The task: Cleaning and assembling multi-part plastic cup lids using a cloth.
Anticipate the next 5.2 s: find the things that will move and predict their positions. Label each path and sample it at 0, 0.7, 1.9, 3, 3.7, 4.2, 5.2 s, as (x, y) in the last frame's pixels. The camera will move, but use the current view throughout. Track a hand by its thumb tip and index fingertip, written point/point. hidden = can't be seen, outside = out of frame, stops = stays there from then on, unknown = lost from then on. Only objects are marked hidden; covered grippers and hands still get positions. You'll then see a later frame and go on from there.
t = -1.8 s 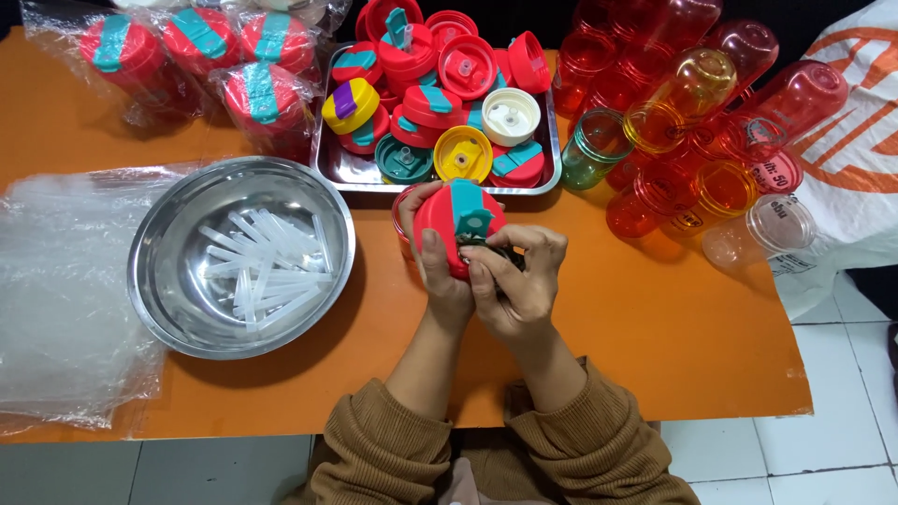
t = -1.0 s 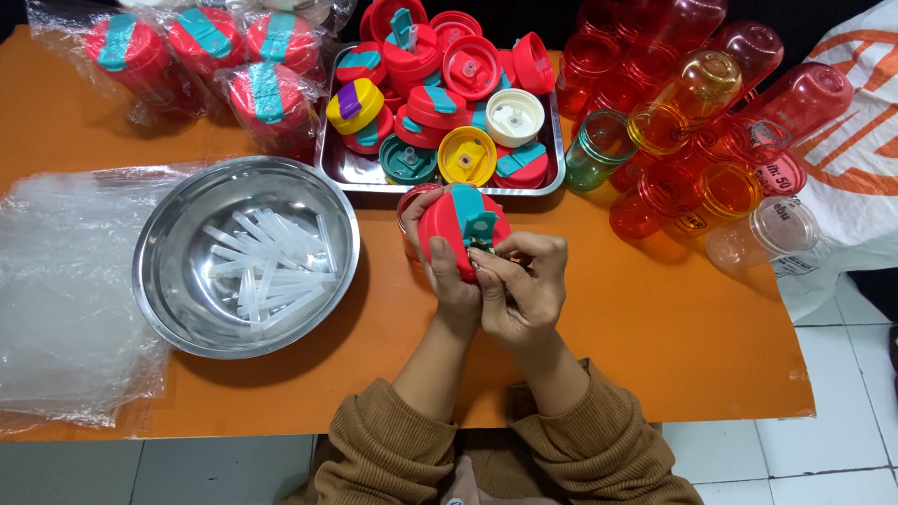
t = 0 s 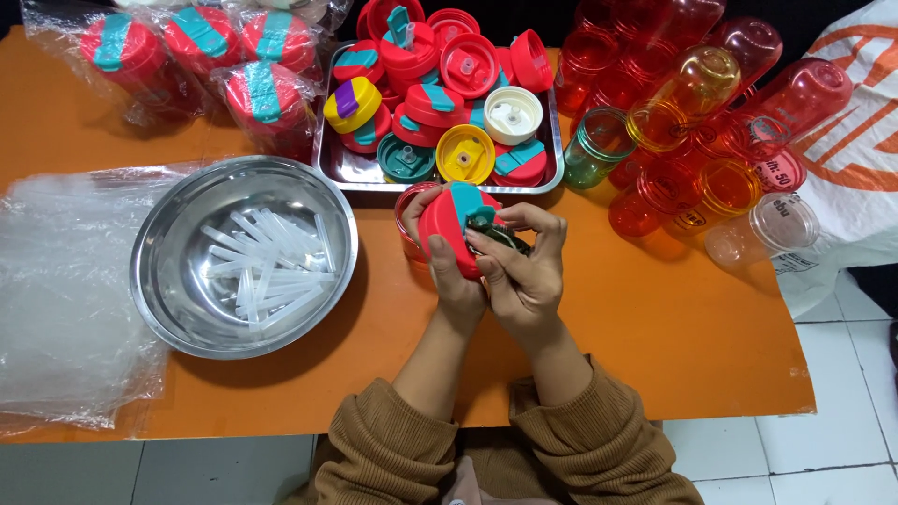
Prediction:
red cup lid with teal flip tab: (460, 227) (482, 228) (461, 228) (480, 241) (485, 219) (477, 216) (459, 226)
dark green and white striped cloth: (505, 241) (532, 232) (518, 244) (517, 270) (543, 239) (586, 246) (510, 248)
left hand: (435, 240)/(435, 193) (450, 232)/(453, 192) (430, 239)/(434, 194) (448, 252)/(464, 201) (491, 243)/(468, 180) (433, 212)/(466, 167) (397, 215)/(442, 170)
right hand: (484, 257)/(470, 233) (507, 243)/(502, 219) (499, 239)/(489, 243) (540, 244)/(514, 222) (493, 259)/(496, 243) (610, 253)/(659, 215) (496, 272)/(486, 247)

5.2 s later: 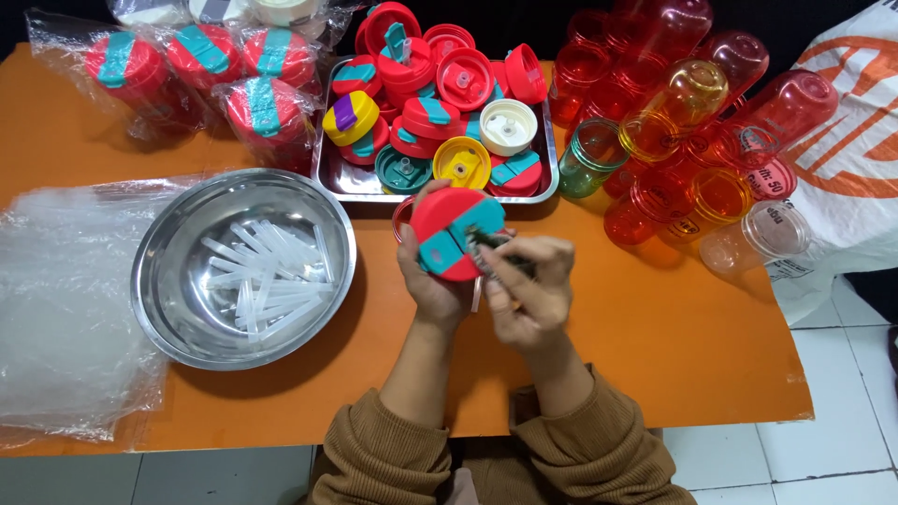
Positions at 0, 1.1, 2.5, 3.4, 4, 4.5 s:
red cup lid with teal flip tab: (455, 233) (497, 224) (465, 235) (475, 230) (460, 236) (452, 230)
dark green and white striped cloth: (505, 254) (538, 244) (517, 259) (556, 253) (488, 269) (480, 272)
left hand: (393, 222)/(437, 178) (461, 240)/(469, 183) (447, 227)/(481, 193) (408, 218)/(480, 196) (403, 223)/(456, 186) (409, 235)/(444, 188)
right hand: (491, 278)/(482, 252) (553, 243)/(544, 214) (482, 274)/(477, 250) (543, 236)/(564, 215) (484, 266)/(472, 258) (471, 268)/(458, 245)

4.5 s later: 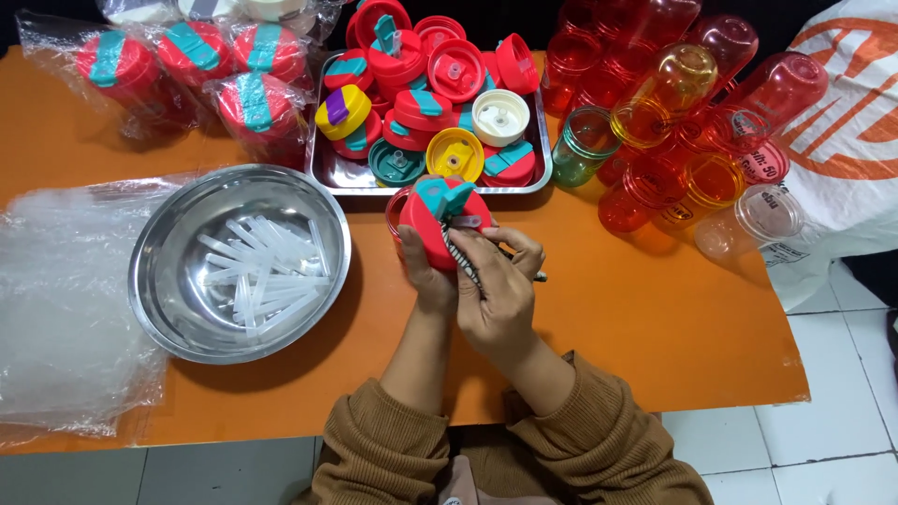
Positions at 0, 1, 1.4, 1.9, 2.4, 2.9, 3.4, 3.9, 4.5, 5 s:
red cup lid with teal flip tab: (443, 222) (449, 221) (444, 221) (449, 225) (448, 221) (454, 217) (455, 220) (452, 225) (460, 219) (468, 218)
dark green and white striped cloth: (470, 261) (475, 268) (474, 267) (481, 270) (472, 268) (486, 266) (495, 252) (492, 261) (501, 260) (506, 257)
left hand: (401, 227)/(436, 181) (391, 210)/(441, 175) (397, 222)/(442, 176) (403, 218)/(435, 175) (401, 214)/(422, 176) (412, 208)/(442, 180) (411, 208)/(435, 172) (417, 220)/(440, 178) (423, 213)/(436, 175) (432, 208)/(441, 179)
right hand: (461, 257)/(448, 235) (453, 258)/(444, 237) (456, 260)/(447, 256) (450, 287)/(456, 249) (452, 278)/(450, 234) (495, 252)/(476, 242) (483, 247)/(477, 234) (482, 251)/(474, 246) (507, 241)/(490, 240) (493, 255)/(489, 217)

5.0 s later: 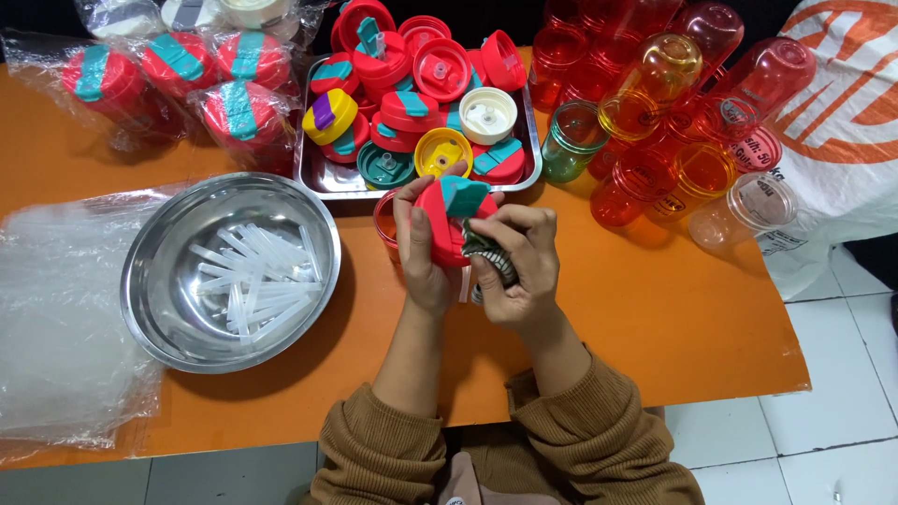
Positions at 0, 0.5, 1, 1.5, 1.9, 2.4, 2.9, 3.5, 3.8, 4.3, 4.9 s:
dark green and white striped cloth: (490, 258) (510, 263) (519, 223) (506, 219) (504, 221) (509, 219) (510, 223) (538, 226) (523, 217) stops
left hand: (416, 212)/(426, 182) (468, 223)/(434, 177) (475, 228)/(436, 185) (466, 219)/(430, 185) (441, 211)/(424, 188) (439, 211)/(426, 193) (433, 211)/(432, 194) (446, 210)/(446, 195) stops
right hand: (476, 257)/(471, 219) (514, 245)/(502, 231) (490, 218)/(484, 215) (508, 232)/(470, 211) (504, 230)/(462, 217) (497, 220)/(471, 221) (509, 223)/(468, 219) (540, 230)/(512, 222) (516, 221)/(490, 210) (503, 218)/(485, 200) (519, 221)/(486, 203)

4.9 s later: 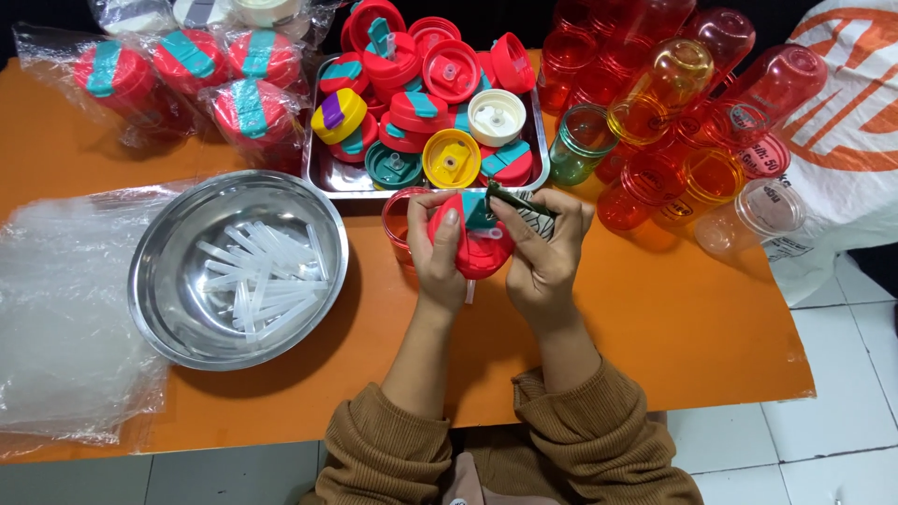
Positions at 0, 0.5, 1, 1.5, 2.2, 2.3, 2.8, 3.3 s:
red cup lid with teal flip tab: (470, 233) (466, 232) (449, 226) (448, 227) (474, 219) (476, 219) (484, 225) (470, 219)
dark green and white striped cloth: (529, 217) (523, 249) (508, 278) (510, 274) (514, 270) (510, 270) (514, 275) (503, 278)
left hand: (453, 214)/(453, 198) (453, 216)/(449, 197) (419, 216)/(419, 194) (407, 211)/(413, 193) (480, 223)/(450, 183) (480, 222)/(454, 184) (485, 230)/(462, 188) (465, 231)/(447, 176)
right hand: (525, 222)/(493, 204) (495, 246)/(507, 196) (458, 258)/(465, 262) (456, 261)/(440, 259) (464, 248)/(496, 232) (465, 249)/(492, 226) (469, 247)/(488, 233) (464, 247)/(475, 235)

